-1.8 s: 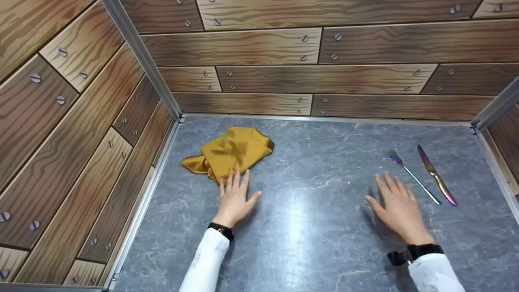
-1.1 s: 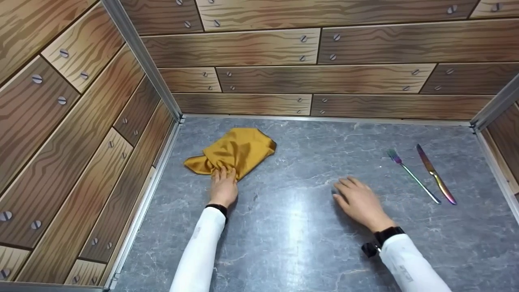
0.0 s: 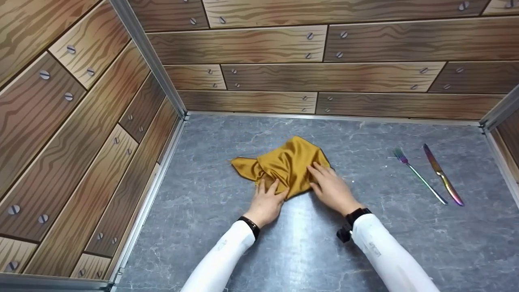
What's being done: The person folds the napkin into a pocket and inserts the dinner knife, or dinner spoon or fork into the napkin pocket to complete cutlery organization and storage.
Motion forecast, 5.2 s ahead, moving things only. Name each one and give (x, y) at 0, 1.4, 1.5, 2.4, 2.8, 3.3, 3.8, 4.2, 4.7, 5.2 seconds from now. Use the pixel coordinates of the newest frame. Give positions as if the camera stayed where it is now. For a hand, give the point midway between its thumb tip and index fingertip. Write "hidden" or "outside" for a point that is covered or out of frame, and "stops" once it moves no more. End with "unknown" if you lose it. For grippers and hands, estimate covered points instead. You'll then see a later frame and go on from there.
golden satin napkin: (289, 165) (310, 174) (310, 174) (311, 176) (316, 174) (317, 175) (319, 176) (314, 181) (314, 191) (313, 194)
left hand: (294, 196) (319, 212) (319, 212) (293, 189) (280, 190) (291, 180) (284, 173) (261, 161) (243, 158) (254, 168)
right hand: (315, 178) (315, 186) (317, 188) (334, 178) (349, 180) (350, 181) (354, 181) (370, 176) (383, 172) (393, 168)

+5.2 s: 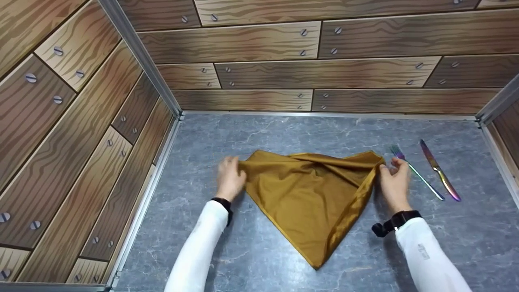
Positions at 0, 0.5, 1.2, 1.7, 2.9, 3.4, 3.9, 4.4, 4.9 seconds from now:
golden satin napkin: (310, 193) (310, 193) (300, 189) (302, 192) (316, 189) (316, 187) (311, 186) stops
left hand: (251, 168) (290, 196) (279, 179) (303, 205) (299, 207) (290, 203) (283, 171) (278, 175) unknown
right hand: (390, 164) (359, 178) (353, 194) (346, 201) (376, 152) (393, 162) (367, 159) (359, 164) (368, 161)

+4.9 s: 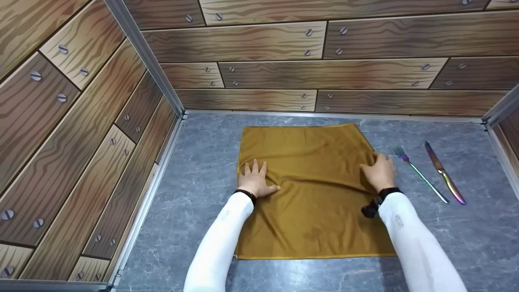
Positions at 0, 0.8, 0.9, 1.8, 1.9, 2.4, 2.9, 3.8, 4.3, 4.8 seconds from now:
right hand: (371, 163) (342, 170) (339, 173) (368, 164) (366, 169) (365, 179) (365, 191) (361, 208) (361, 209) (365, 223)

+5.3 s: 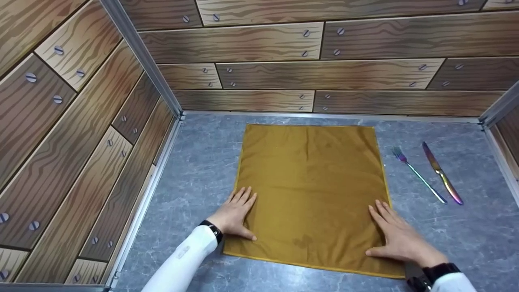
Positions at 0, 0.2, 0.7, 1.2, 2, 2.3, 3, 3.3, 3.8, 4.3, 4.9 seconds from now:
left hand: (264, 217) (261, 219) (263, 187) (255, 150) (260, 150) (263, 152) (263, 148) (261, 147) (266, 136) (260, 132) (258, 126)
right hand: (371, 229) (375, 230) (377, 199) (381, 144) (374, 149) (371, 153) (373, 146) (371, 145) (373, 135) (376, 134) (382, 127)

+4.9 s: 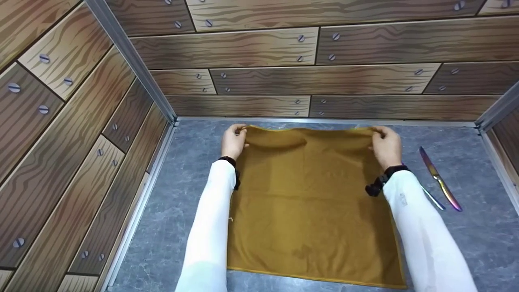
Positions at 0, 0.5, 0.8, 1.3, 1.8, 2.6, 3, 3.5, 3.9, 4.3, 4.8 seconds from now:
golden satin napkin: (308, 199) (309, 199) (309, 199) (310, 189) (312, 190) (314, 204) (315, 210) (314, 213) stops
left hand: (254, 133) (254, 133) (250, 130) (247, 128) (244, 136) (241, 185) (239, 207) (240, 233) (240, 241) (242, 244) (242, 249)
right hand: (379, 133) (380, 133) (383, 132) (387, 130) (398, 137) (403, 190) (408, 215) (403, 244) (399, 254) (398, 256) (399, 260)

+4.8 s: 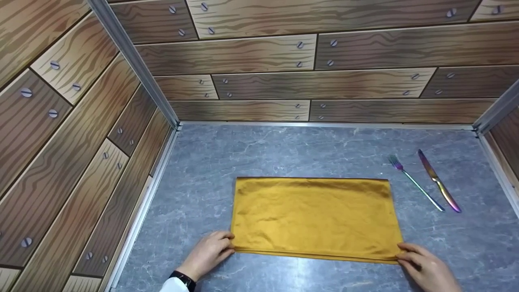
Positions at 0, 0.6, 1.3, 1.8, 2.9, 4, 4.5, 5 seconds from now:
golden satin napkin: (315, 217) (315, 217) (314, 217) (315, 217) (315, 203) stops
left hand: (243, 251) (243, 251) (241, 250) (241, 250) (242, 231) (309, 186) (312, 181) (302, 179)
right hand: (399, 261) (398, 263) (399, 266) (398, 268) (401, 254) (324, 186) (319, 181) (319, 181)

